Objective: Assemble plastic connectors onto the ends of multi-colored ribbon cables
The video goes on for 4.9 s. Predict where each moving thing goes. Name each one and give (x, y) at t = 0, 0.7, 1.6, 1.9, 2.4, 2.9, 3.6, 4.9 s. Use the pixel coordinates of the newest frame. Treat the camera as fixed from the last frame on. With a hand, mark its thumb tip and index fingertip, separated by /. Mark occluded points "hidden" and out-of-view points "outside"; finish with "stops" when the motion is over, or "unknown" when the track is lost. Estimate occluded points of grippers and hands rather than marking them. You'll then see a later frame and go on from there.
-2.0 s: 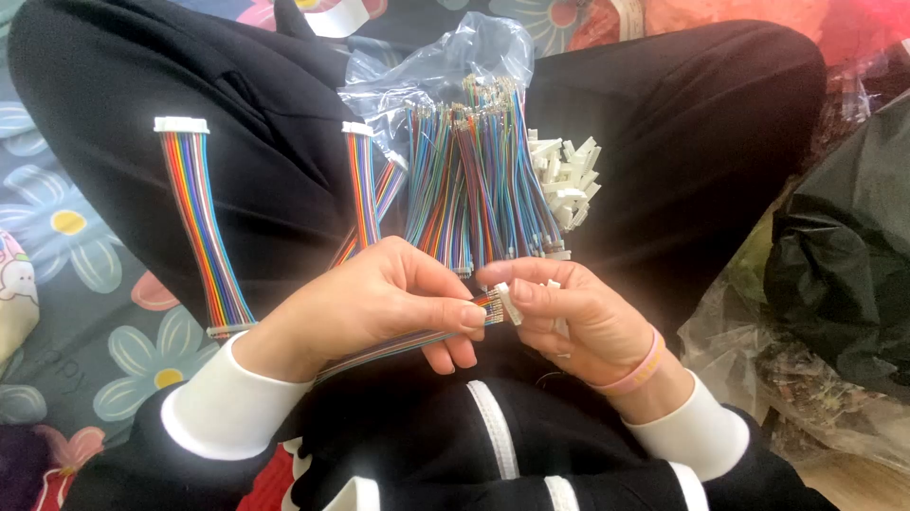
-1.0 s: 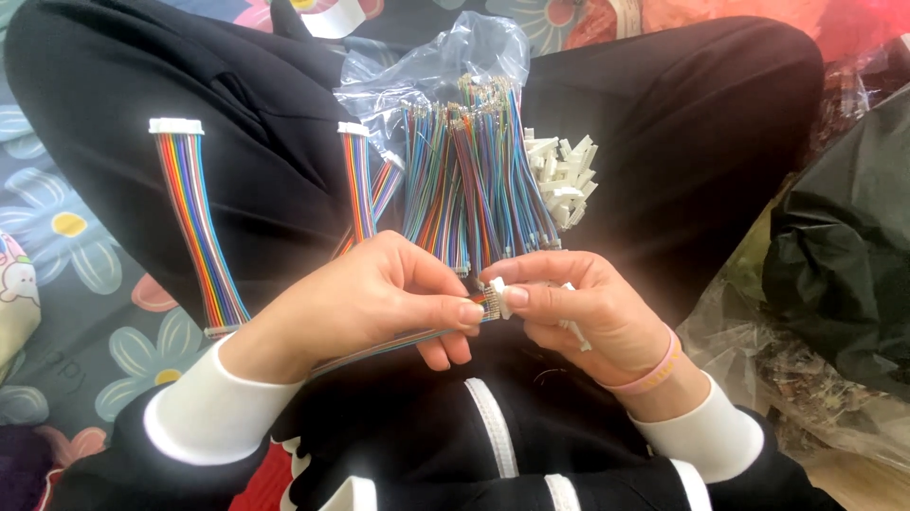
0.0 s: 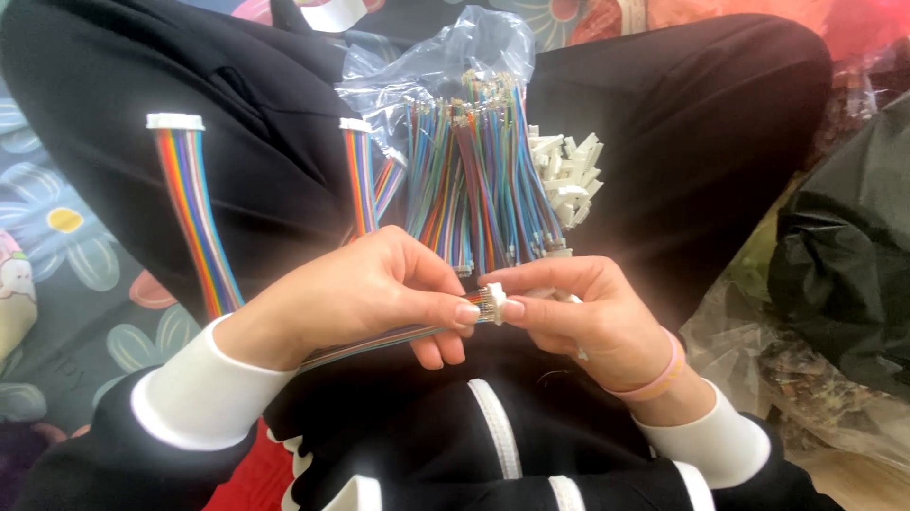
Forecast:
rainbow ribbon cable: (384, 341) (381, 342) (380, 342) (381, 341) (474, 302) (425, 324) (481, 310) (482, 295)
handful of white connectors: (570, 301) (551, 294) (541, 305) (541, 310) (544, 304) (549, 293) (550, 296) (556, 286)
left hand: (477, 318)/(467, 337) (478, 326)/(468, 342) (473, 322)/(464, 347) (471, 325)/(456, 348) (478, 319)/(449, 353) (476, 280)/(443, 313) (481, 294)/(455, 307) (482, 302)/(433, 324)
right hand: (505, 309)/(486, 288) (498, 307)/(496, 303) (485, 314)/(489, 308) (484, 321)/(486, 314) (490, 316)/(491, 308) (499, 304)/(500, 300) (496, 310)/(499, 306) (503, 293)/(505, 293)

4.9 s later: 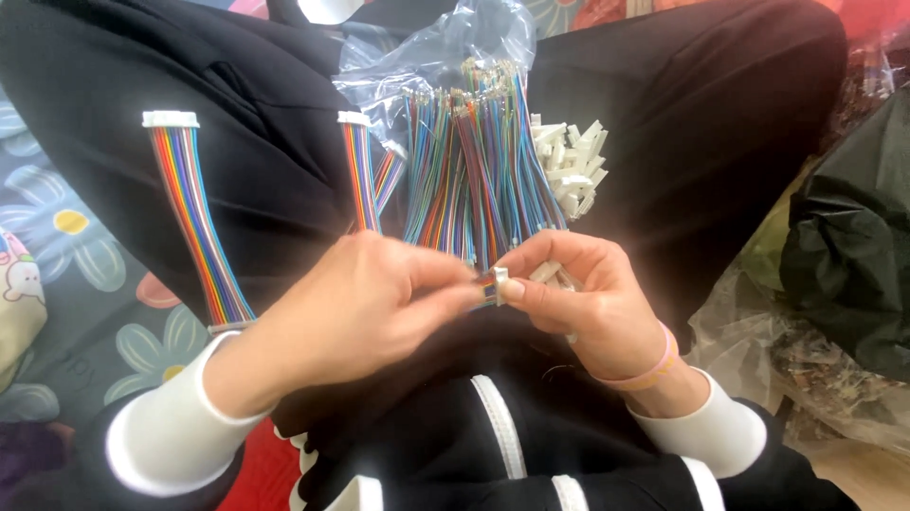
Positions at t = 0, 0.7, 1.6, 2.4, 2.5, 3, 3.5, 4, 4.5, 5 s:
rainbow ribbon cable: (481, 290) (442, 288) (463, 298) (465, 285) (396, 271) (386, 283) (365, 184) (334, 209) stops
white plastic connector: (500, 284) (497, 278) (496, 284) (500, 273) (509, 263) (502, 262) (380, 134) (380, 124) stops
handful of white connectors: (556, 278) (549, 274) (549, 277) (553, 287) (568, 300) (565, 304) hidden hidden hidden (534, 311)
rainbow ribbon cable: hidden hidden hidden hidden hidden hidden hidden (449, 198) (442, 204) (414, 213)
left hand: (480, 297)/(431, 319) (468, 294)/(424, 307) (464, 283)/(427, 298) (473, 265)/(455, 272) (490, 278)/(465, 261) (471, 283)/(461, 272) (383, 229)/(375, 206) (444, 275)/(431, 280) (487, 319)/(522, 287) (421, 187)/(463, 191)
right hand: (502, 286)/(504, 287) (497, 282)/(502, 279) (500, 287)/(501, 281) (504, 275)/(499, 269) (513, 263)/(513, 258) (508, 264)/(502, 258) (481, 292)/(503, 305) (479, 269)/(471, 285) (485, 318)/(492, 346) (477, 318)/(468, 333)

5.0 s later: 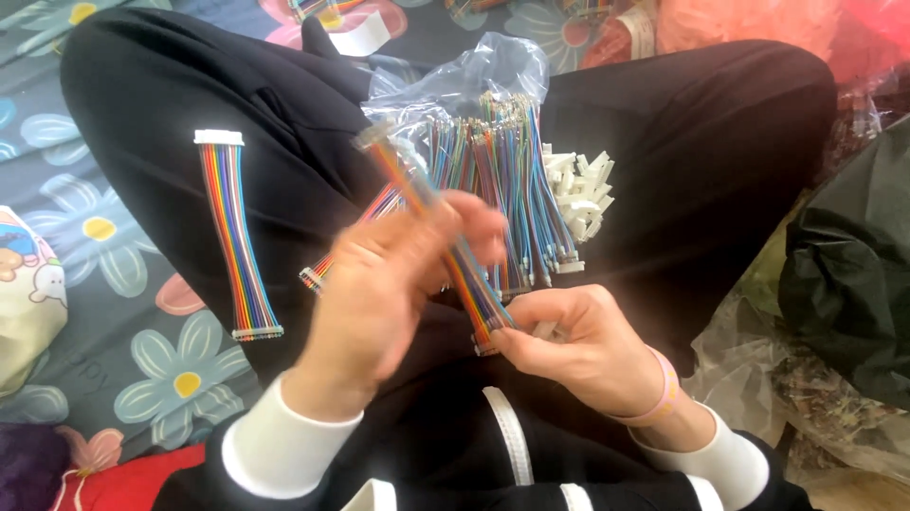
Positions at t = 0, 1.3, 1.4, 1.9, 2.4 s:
handful of white connectors: (547, 331) hidden hidden hidden (535, 300)
rainbow ribbon cable: (438, 234) (449, 346) (448, 350) (441, 340) (399, 403)
left hand: (450, 210)/(487, 216) (521, 295)/(535, 304) (520, 295)/(537, 307) (518, 270)/(521, 302) (514, 309)/(522, 329)
right hand: (493, 335)/(483, 350) (529, 255)/(498, 266) (532, 258)/(502, 270) (519, 238)/(494, 251) (525, 258)/(495, 248)

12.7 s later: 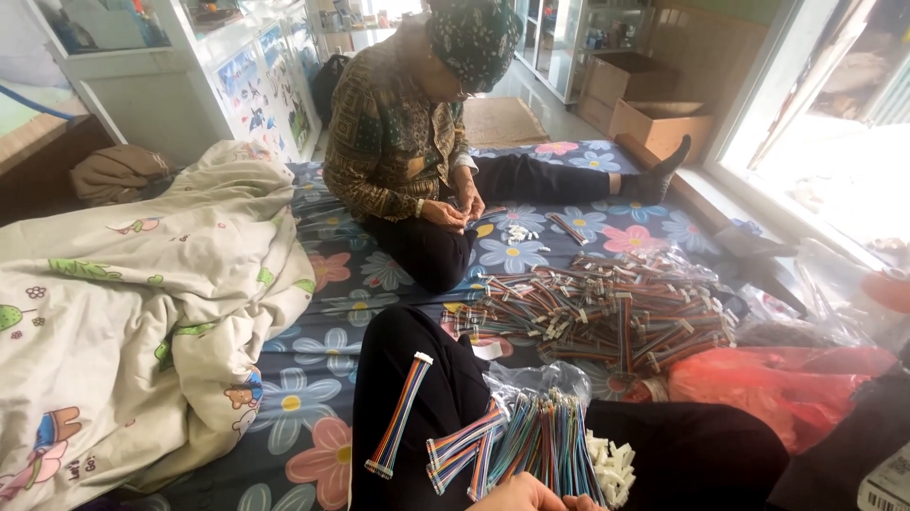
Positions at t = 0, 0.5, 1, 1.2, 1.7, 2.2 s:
rainbow ribbon cable with white connector: (400, 414) (400, 414) (400, 414) (400, 414) (423, 393) (501, 419)

